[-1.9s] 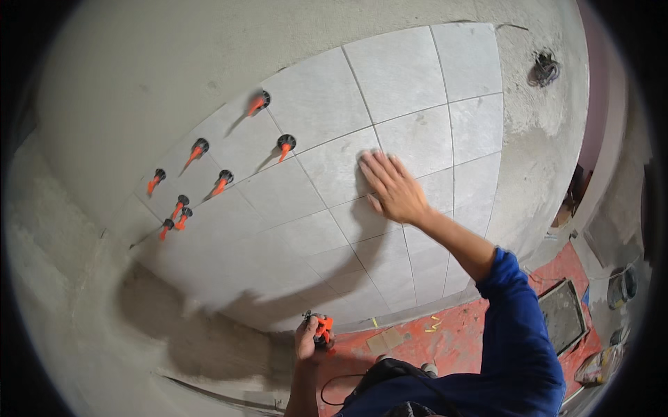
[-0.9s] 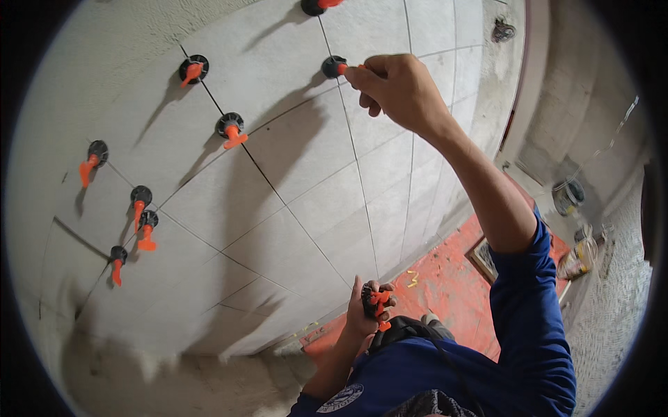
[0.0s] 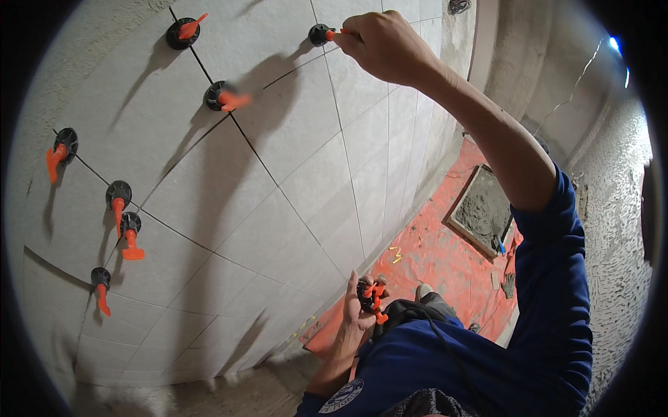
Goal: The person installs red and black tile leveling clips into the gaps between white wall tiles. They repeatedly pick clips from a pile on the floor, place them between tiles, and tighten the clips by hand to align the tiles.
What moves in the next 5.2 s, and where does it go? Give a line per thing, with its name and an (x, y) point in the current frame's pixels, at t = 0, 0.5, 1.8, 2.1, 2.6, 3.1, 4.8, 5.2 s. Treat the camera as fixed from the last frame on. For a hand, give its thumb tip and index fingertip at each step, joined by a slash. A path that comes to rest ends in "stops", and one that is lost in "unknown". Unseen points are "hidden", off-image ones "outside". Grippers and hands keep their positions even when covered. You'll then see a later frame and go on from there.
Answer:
bunch of red and black leveling clips: (373, 297) (367, 301) (394, 283) (394, 293) (379, 280) (377, 281) (366, 301) (370, 295)
left hand: (350, 274)/(370, 283) (341, 282)/(362, 287) (373, 278)/(381, 264) (374, 289)/(381, 276) (363, 269)/(373, 260) (364, 264)/(378, 262) (352, 284)/(366, 281) (357, 279)/(372, 276)
right hand: (338, 38)/(355, 49) (336, 33)/(352, 51) (373, 132)/(374, 129) outside/(315, 1) outside outside outside/(357, 0) outside

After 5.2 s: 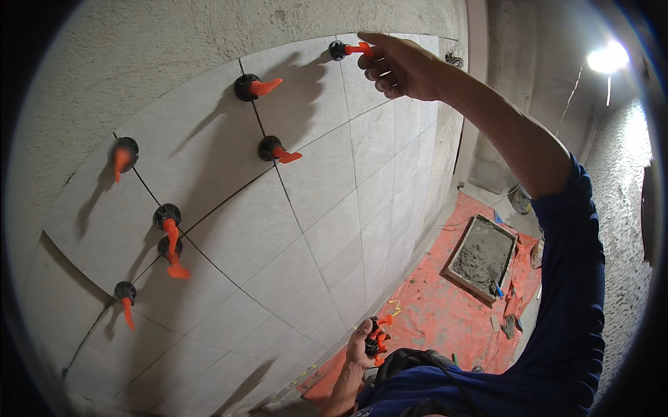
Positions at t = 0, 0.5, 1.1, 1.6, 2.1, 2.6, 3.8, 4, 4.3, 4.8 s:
bunch of red and black leveling clips: (377, 338) (378, 337) (379, 332) (377, 335) (374, 338) (419, 368) (364, 381) (354, 384) (345, 386) (342, 387)
red and black leveling clip: (344, 50) (344, 49) (345, 50) (353, 51) (383, 280) (411, 354) hidden hidden hidden hidden
left hand: (364, 323)/(377, 321) (367, 320)/(379, 318) (368, 314)/(380, 314) (365, 318)/(379, 317) (362, 324)/(367, 316) (409, 356)/(410, 350) (354, 376)/(355, 368) (345, 377)/(348, 370) (334, 377)/(340, 370) (335, 378)/(341, 371)
right hand: (360, 43)/(367, 65) (356, 45)/(373, 53) (361, 46)/(367, 55) (368, 45)/(377, 63) (397, 277)/(390, 283) (416, 345)/(413, 346) (287, 170)/(304, 177) (290, 156)/(314, 151) (291, 150)/(310, 149) (295, 140)/(312, 155)

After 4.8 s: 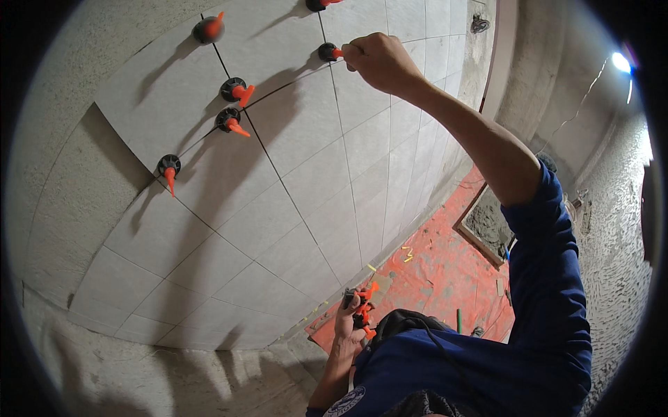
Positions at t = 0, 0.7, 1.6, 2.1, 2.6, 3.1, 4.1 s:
bunch of red and black leveling clips: (360, 310) (369, 297) (388, 300) (367, 296) (354, 312) (352, 315) (352, 319)
red and black leveling clip: (332, 52) (373, 272) (385, 288) hidden hidden hidden hidden
red and black leveling clip: (318, 3) (318, 3) (318, 3) (318, 3) (323, 2) (326, 3) (334, 3)
left hand: (354, 298)/(360, 293) (360, 282)/(362, 274) (395, 292)/(390, 280) (370, 291)/(370, 285) (355, 305)/(358, 300) (352, 309)/(356, 304) (353, 312)/(355, 306)
right hand: (347, 50)/(358, 66) (386, 268)/(385, 279) (397, 286)/(403, 299) (389, 82)/(387, 98) outside/(339, 17) (336, 5)/(351, 8) outside/(367, 16)

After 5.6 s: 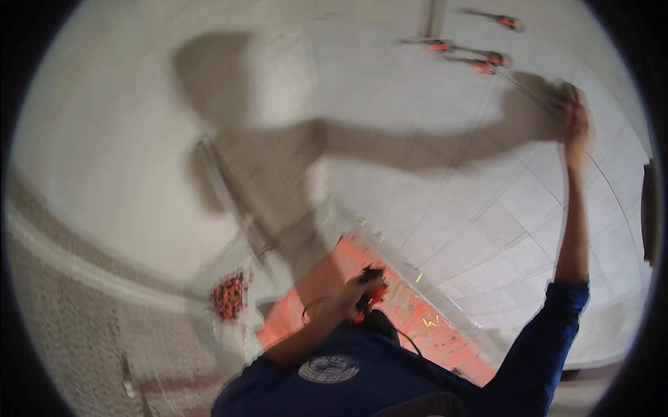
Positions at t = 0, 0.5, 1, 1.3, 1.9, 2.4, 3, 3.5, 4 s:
bunch of red and black leveling clips: (369, 291) (333, 284) (303, 290) (297, 290) (315, 294) (297, 301) hidden hidden hidden
red and black leveling clip: (565, 105) (346, 272) (317, 281) (335, 294) hidden hidden hidden hidden hidden
left hand: (378, 282)/(381, 278) (335, 276)/(340, 275) (309, 280)/(314, 278) (302, 284)/(304, 281) (312, 282)/(317, 281) (296, 290)/(299, 291) (203, 298)/(209, 313) (326, 327)/(331, 326) (384, 310)/(387, 290)
right hand: (569, 109)/(564, 94) (353, 278)/(353, 275) (313, 289)/(316, 272) (321, 298)/(328, 290) (321, 286)/(326, 280) (293, 283)/(300, 282) (393, 336)/(397, 341) (375, 402)/(370, 404) (352, 400)/(346, 398)

